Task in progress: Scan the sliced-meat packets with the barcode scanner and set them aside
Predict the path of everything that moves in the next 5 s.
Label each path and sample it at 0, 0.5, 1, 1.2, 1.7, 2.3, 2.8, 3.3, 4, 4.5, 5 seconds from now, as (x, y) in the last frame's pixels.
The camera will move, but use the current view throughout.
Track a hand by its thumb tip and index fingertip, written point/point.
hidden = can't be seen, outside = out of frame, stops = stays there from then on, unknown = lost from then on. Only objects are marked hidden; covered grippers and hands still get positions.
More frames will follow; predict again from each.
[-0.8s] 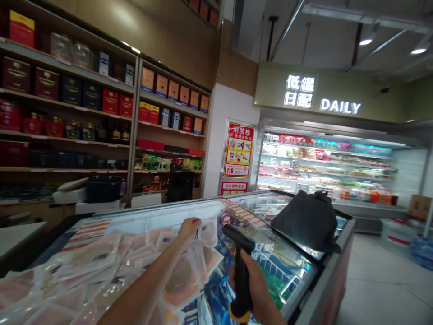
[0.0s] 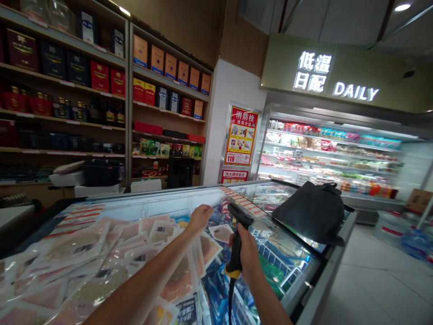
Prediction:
black and yellow barcode scanner: (237, 239) (181, 255) (207, 273) (191, 270) (187, 272) (192, 276) (196, 287) (193, 289) (184, 291) (178, 282) (176, 280)
sliced-meat packet: (221, 233) (221, 235) (232, 227) stops
left hand: (216, 207)/(219, 213) (187, 245)/(192, 245) (212, 257)/(215, 262) (198, 253)/(202, 265) (195, 260)/(195, 274) (198, 262)/(201, 280) (202, 272)/(206, 295) (198, 266)/(204, 288) (192, 259)/(203, 275) (185, 254)/(199, 270) (184, 251)/(193, 269)
right hand: (239, 224)/(234, 231) (214, 231)/(224, 223) (227, 237)/(230, 235) (235, 230)/(236, 228) stops

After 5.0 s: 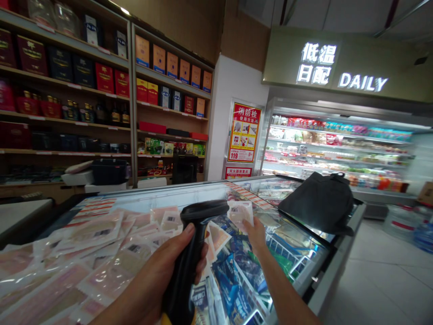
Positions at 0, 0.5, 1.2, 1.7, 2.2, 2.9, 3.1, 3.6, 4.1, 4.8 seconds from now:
black and yellow barcode scanner: (191, 253) (188, 249) (188, 250) (191, 251) (178, 215) (205, 279) (200, 266) (204, 258) (210, 265) (194, 261)
sliced-meat packet: (240, 216) (269, 221) (274, 226) stops
sliced-meat packet: (219, 237) (219, 237) (214, 233) (234, 222) (238, 221) (244, 220) (245, 217) (241, 216) (243, 215) (244, 219)
left hand: (197, 227)/(206, 245) (194, 223)/(203, 233) (202, 232)/(201, 244) (205, 232)/(202, 243) (191, 212)/(191, 213) (223, 269)/(218, 279) (213, 254)/(212, 266) (217, 251)/(214, 266) (223, 261)/(219, 281) (207, 240)/(206, 260)
right hand: (245, 220)/(244, 217) (276, 225)/(278, 222) (217, 235)/(219, 234) (238, 222)/(240, 219) (239, 221)/(241, 219) (245, 217)/(246, 215) (246, 216)/(248, 215) (244, 218)/(245, 215) (246, 218)/(247, 215) (247, 218)/(248, 216)

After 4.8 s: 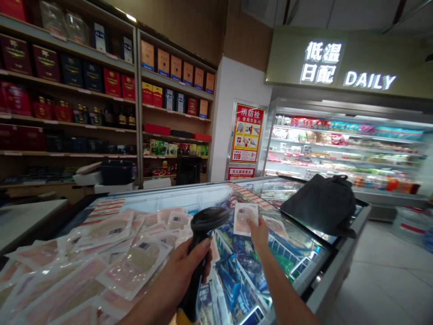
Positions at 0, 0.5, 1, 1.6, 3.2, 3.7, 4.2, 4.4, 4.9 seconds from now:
black and yellow barcode scanner: (200, 257) (198, 248) (189, 241) (162, 229) (203, 272) (203, 260) (241, 255) (231, 256) (180, 265)
sliced-meat packet: (246, 219) (272, 226) (277, 227) (277, 227) (277, 227) hidden hidden hidden hidden
sliced-meat packet: hidden hidden (198, 259) (191, 264) (248, 226) (265, 229) (279, 231) stops
left hand: (211, 239)/(210, 257) (208, 238)/(205, 248) (199, 230)/(197, 241) (176, 214)/(175, 221) (216, 261)/(212, 277) (216, 247)/(212, 260) (251, 246)/(248, 253) (242, 245)/(238, 254) (192, 249)/(189, 263)
right hand: (249, 218)/(250, 217) (276, 225)/(280, 224) (242, 224)/(241, 225) (201, 247)/(208, 241) (258, 216)/(257, 218) unknown

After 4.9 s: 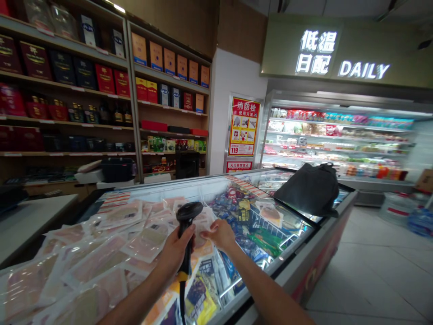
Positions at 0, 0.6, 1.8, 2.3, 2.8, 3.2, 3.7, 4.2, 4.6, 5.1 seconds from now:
black and yellow barcode scanner: (186, 237) (168, 240) (218, 231) (217, 227) (179, 235) (167, 242) (178, 237) (200, 236) (205, 239) (208, 238)
sliced-meat packet: (201, 238) (207, 233) (262, 209) (271, 215) (273, 220) stops
sliced-meat packet: hidden hidden (197, 226) (197, 226) (197, 226) (194, 232) (225, 210) (238, 207) stops
left hand: (195, 225)/(193, 236) (178, 227)/(178, 239) (229, 221)/(225, 231) (227, 218)/(224, 228) (190, 223)/(188, 234) (179, 229)/(177, 240) (189, 226)/(187, 239) (212, 227)/(209, 237) (215, 229)/(213, 240) (216, 227)/(215, 239)
right hand: (204, 233)/(211, 230) (217, 223)/(219, 225) (270, 204)/(271, 206) (282, 212)/(281, 209) (214, 219)/(219, 216) (202, 229)/(211, 223) (235, 206)/(236, 204) (246, 203)/(248, 202) stops

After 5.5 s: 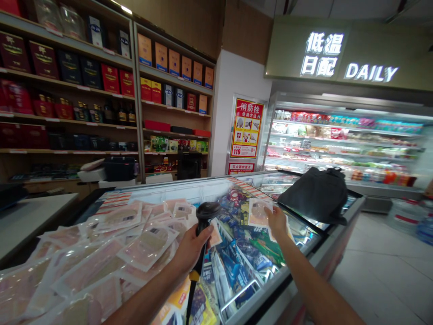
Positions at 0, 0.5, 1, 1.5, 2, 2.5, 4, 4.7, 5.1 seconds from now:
black and yellow barcode scanner: (202, 236) (192, 230) (175, 242) (163, 249) (176, 247) (214, 245) (188, 243) (178, 247) (188, 247)
sliced-meat packet: (260, 213) (275, 222) (279, 227) (279, 227) (279, 227) (279, 227) hidden hidden hidden
sliced-meat packet: (212, 234) (212, 234) (212, 234) (202, 233) (219, 229) (245, 209) (273, 221) (276, 222) (276, 222)
sliced-meat packet: hidden hidden hidden hidden (206, 231) (206, 231) (206, 231) (207, 230) (223, 216)
left hand: (214, 225)/(211, 235) (203, 221)/(199, 231) (186, 229)/(183, 241) (175, 234)/(172, 249) (189, 234)/(186, 246) (226, 235)/(222, 245) (199, 230)/(196, 242) (192, 234)/(188, 245) (201, 234)/(197, 246)
right hand: (266, 208)/(268, 207) (281, 220)/(285, 219) (233, 217)/(237, 213) (206, 232)/(215, 224) (224, 224)/(229, 223) (251, 207)/(253, 207) (281, 221)/(285, 216) (214, 227)/(218, 220) (235, 209)/(234, 208)

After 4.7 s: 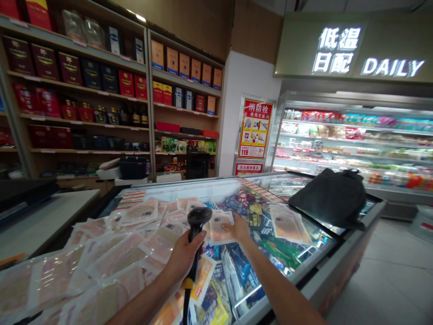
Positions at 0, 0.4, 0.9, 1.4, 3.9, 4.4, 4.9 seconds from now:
black and yellow barcode scanner: (194, 242) (204, 242) (224, 246) (229, 241) (220, 243) (232, 243) (202, 238)
sliced-meat packet: (222, 227) (239, 214) (253, 212) (258, 211) (286, 222) (286, 222) hidden
sliced-meat packet: hidden (219, 228) hidden hidden hidden (252, 209) (275, 222)
left hand: (206, 230)/(202, 241) (216, 230)/(213, 242) (236, 232)/(231, 244) (242, 230)/(236, 239) (233, 233)/(228, 244) (246, 232)/(239, 244) (214, 227)/(211, 238)
right hand: (224, 226)/(229, 220) (246, 208)/(245, 208) (257, 207)/(257, 205) (262, 206)/(262, 204) unknown

